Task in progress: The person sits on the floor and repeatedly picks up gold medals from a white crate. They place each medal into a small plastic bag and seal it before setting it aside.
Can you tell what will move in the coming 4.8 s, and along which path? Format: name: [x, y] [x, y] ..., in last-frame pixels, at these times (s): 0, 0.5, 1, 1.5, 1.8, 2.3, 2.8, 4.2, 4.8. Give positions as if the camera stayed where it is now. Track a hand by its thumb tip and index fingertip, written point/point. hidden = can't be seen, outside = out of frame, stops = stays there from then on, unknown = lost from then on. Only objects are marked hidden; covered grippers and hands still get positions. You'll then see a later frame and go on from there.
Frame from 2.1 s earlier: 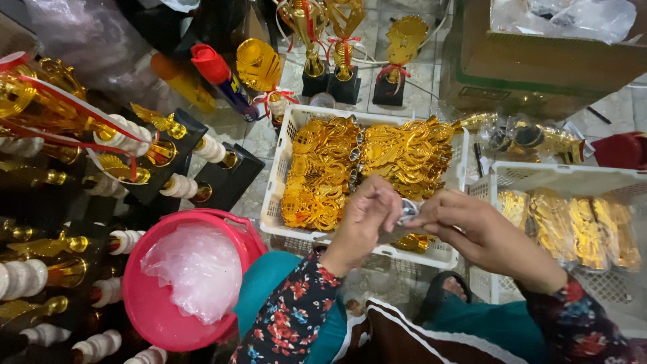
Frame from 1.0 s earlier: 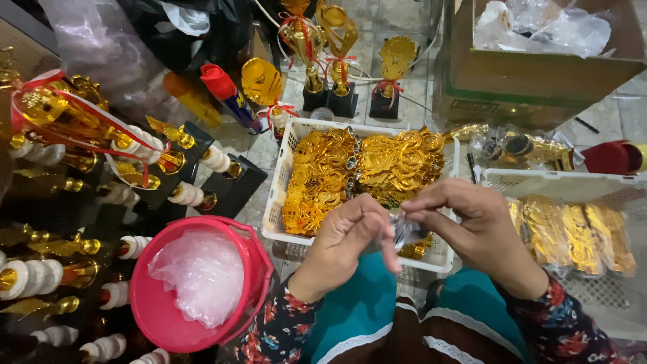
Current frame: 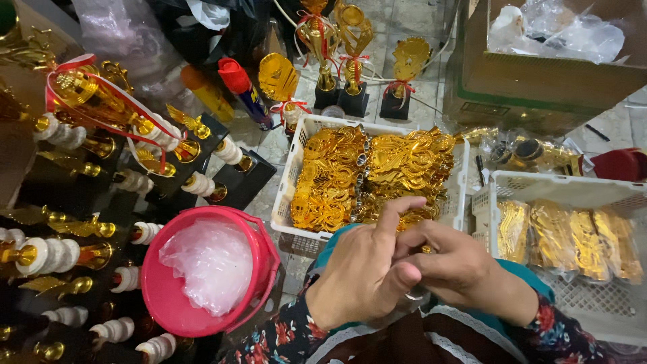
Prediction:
bagged gold trophy ornaments: [409, 295] [410, 293] [412, 283] [421, 281] [406, 267] [400, 293] [382, 280] [402, 284] [417, 284]
left hand: [415, 271]/[420, 198] [399, 275]/[407, 221] [425, 271]/[417, 266] [423, 267]/[420, 267] [413, 275]/[413, 270] [387, 255]/[383, 260] [381, 251]/[379, 257] [400, 285]/[390, 247] [401, 287]/[410, 263]
right hand: [410, 277]/[402, 270] [406, 266]/[398, 270] [415, 253]/[423, 243] [428, 271]/[426, 255] [417, 271]/[420, 274] [407, 258]/[412, 261] [394, 276]/[390, 267] [416, 297]/[416, 287] [431, 306]/[419, 290]

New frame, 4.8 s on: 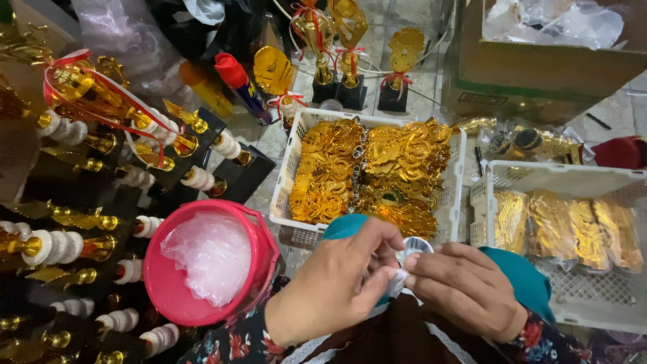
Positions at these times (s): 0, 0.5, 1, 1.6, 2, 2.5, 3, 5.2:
bagged gold trophy ornaments: [404, 269] [403, 257] [398, 256] [382, 250] [380, 240] [547, 206] [570, 230] hidden
left hand: [388, 272]/[396, 248] [384, 266]/[393, 242] [384, 251]/[389, 231] [347, 226]/[348, 215] [372, 233]/[370, 224] [406, 227]/[402, 207] [376, 213]/[374, 204] [181, 209]/[187, 210]
right hand: [418, 291]/[407, 275] [409, 274]/[413, 265] [409, 261]/[414, 264] [395, 284]/[401, 282] [374, 274]/[383, 214] [583, 220]/[600, 187] [594, 259]/[619, 248] [453, 205]/[451, 179]

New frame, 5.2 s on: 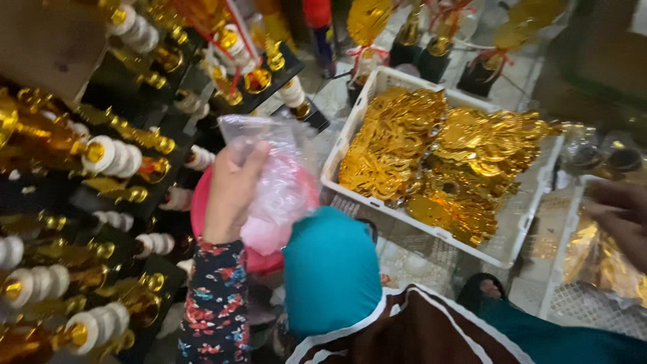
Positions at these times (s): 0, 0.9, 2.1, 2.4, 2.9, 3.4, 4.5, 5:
clear plastic bag: [268, 167] [496, 155] [402, 89] [400, 83] [402, 89] [449, 139] [441, 162] [450, 165]
gold trophy ornament: hidden hidden hidden hidden [439, 123] [539, 103] [449, 118] [457, 132]
left hand: [268, 146]/[271, 149] [480, 200]/[470, 182] [380, 119]/[380, 85] [374, 116]/[378, 78] [371, 112]/[381, 85] [420, 131]/[431, 127] [437, 134]/[428, 135] [436, 138]/[427, 137]
right hand: [570, 212]/[575, 183] [484, 213]/[497, 215] [506, 151]/[513, 139] [433, 131]/[440, 120] [456, 136]/[463, 128] [637, 140]/outside [462, 154]/[463, 147] [474, 144]/[478, 121]

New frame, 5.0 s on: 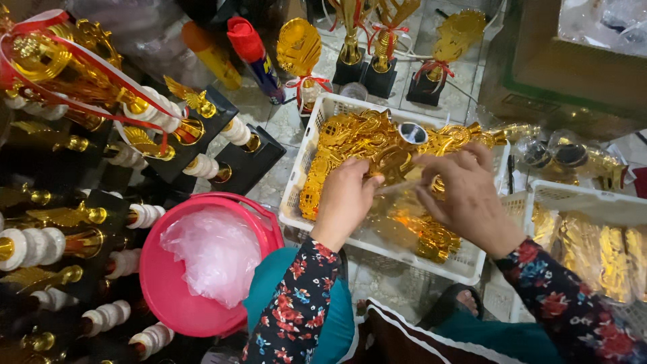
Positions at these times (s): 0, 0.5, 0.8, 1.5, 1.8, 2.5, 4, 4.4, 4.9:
clear plastic bag: [396, 207] [394, 197] [387, 190] [361, 175] [341, 159] [354, 158] [394, 204] [378, 181] [391, 208]
gold trophy ornament: [398, 172] [396, 183] [391, 187] [362, 172] [341, 158] [353, 158] [386, 207] [378, 188] [393, 205]
gold trophy ornament: hidden hidden hidden hidden hidden [370, 127] [414, 173] [388, 168] [420, 211]
left hand: [379, 180]/[371, 177] [377, 181]/[382, 160] [369, 182]/[378, 157] [337, 178]/[344, 169] [316, 174]/[329, 157] [329, 172]/[336, 146] [370, 199]/[380, 161] [362, 194]/[362, 158] [359, 192]/[361, 182]
right hand: [415, 185]/[416, 163] [408, 172]/[425, 143] [386, 202]/[396, 182] [391, 182]/[390, 176] [409, 132]/[418, 115] [402, 126]/[405, 110] [432, 157]/[422, 144] [393, 220]/[395, 199] [422, 224]/[417, 208]

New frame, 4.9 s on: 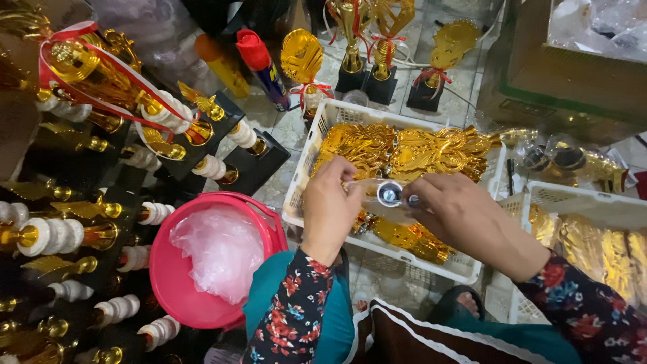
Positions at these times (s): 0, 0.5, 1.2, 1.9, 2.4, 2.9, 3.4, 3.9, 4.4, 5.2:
clear plastic bag: [382, 200] [401, 204] [399, 220] [408, 220] [414, 270] [407, 246] [427, 246] [443, 308] [416, 323] [412, 294]
gold trophy ornament: [384, 197] [401, 206] [403, 217] [405, 219] [414, 266] [395, 245] [419, 241] [437, 300] hidden hidden
gold trophy ornament: [409, 202] [428, 208] [432, 213] [437, 219] [431, 236] [425, 253] [457, 246] [478, 304] [453, 293] [419, 279]
left hand: [353, 185]/[355, 176] [383, 182]/[386, 197] [397, 194]/[414, 191] [386, 187]/[407, 188] [415, 210]/[423, 222] [382, 192]/[394, 205] [393, 200]/[422, 208] [412, 263]/[435, 284] [413, 307]/[417, 295] [415, 321]/[433, 308]
right hand: [412, 216]/[407, 200] [417, 221]/[418, 210] [426, 227]/[441, 220] [452, 215]/[441, 201] [441, 292]/[453, 290] [465, 236]/[474, 177] [493, 236]/[468, 236] [541, 271]/[526, 292] [440, 330]/[424, 325] [432, 270]/[424, 261]

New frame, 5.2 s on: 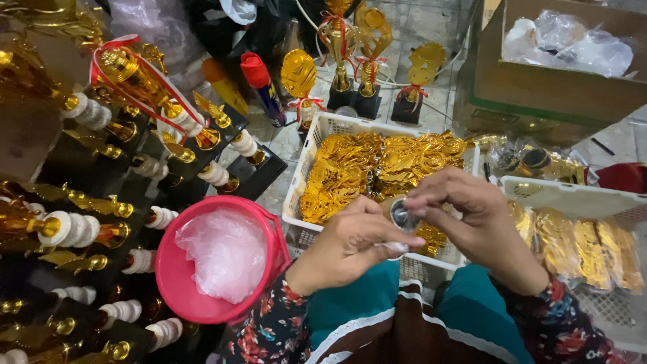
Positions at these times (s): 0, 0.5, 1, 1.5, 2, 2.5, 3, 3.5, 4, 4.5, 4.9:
clear plastic bag: [399, 231] [393, 239] [395, 239] [396, 263] [398, 285] [411, 286] [416, 288] [416, 279] [407, 259] [385, 242] [382, 237]
gold trophy ornament: hidden hidden hidden hidden [384, 285] [391, 280] [398, 286] [402, 274] [384, 262] [365, 249] [362, 245]
gold trophy ornament: [404, 217] [401, 235] [398, 237] [406, 262] [414, 286] [421, 295] [430, 296] [436, 283] [415, 261] [394, 239] [393, 235]
left hand: [403, 249]/[416, 239] [386, 227]/[398, 200] [387, 260]/[411, 173] [434, 286]/[436, 182] [394, 262]/[410, 214] [400, 261]/[409, 219] [399, 279]/[424, 218] [415, 287]/[418, 247] [420, 252]/[410, 248] [390, 244]/[385, 244] [386, 237]/[387, 236]
right hand: [414, 211]/[407, 204] [412, 233]/[408, 229] [411, 259]/[400, 256] [422, 278]/[405, 265] [412, 253]/[412, 258] [415, 289]/[414, 289] [413, 286]/[411, 290] [425, 266]/[421, 268] [420, 237]/[416, 234] [400, 249]/[402, 233] [394, 252]/[398, 235]

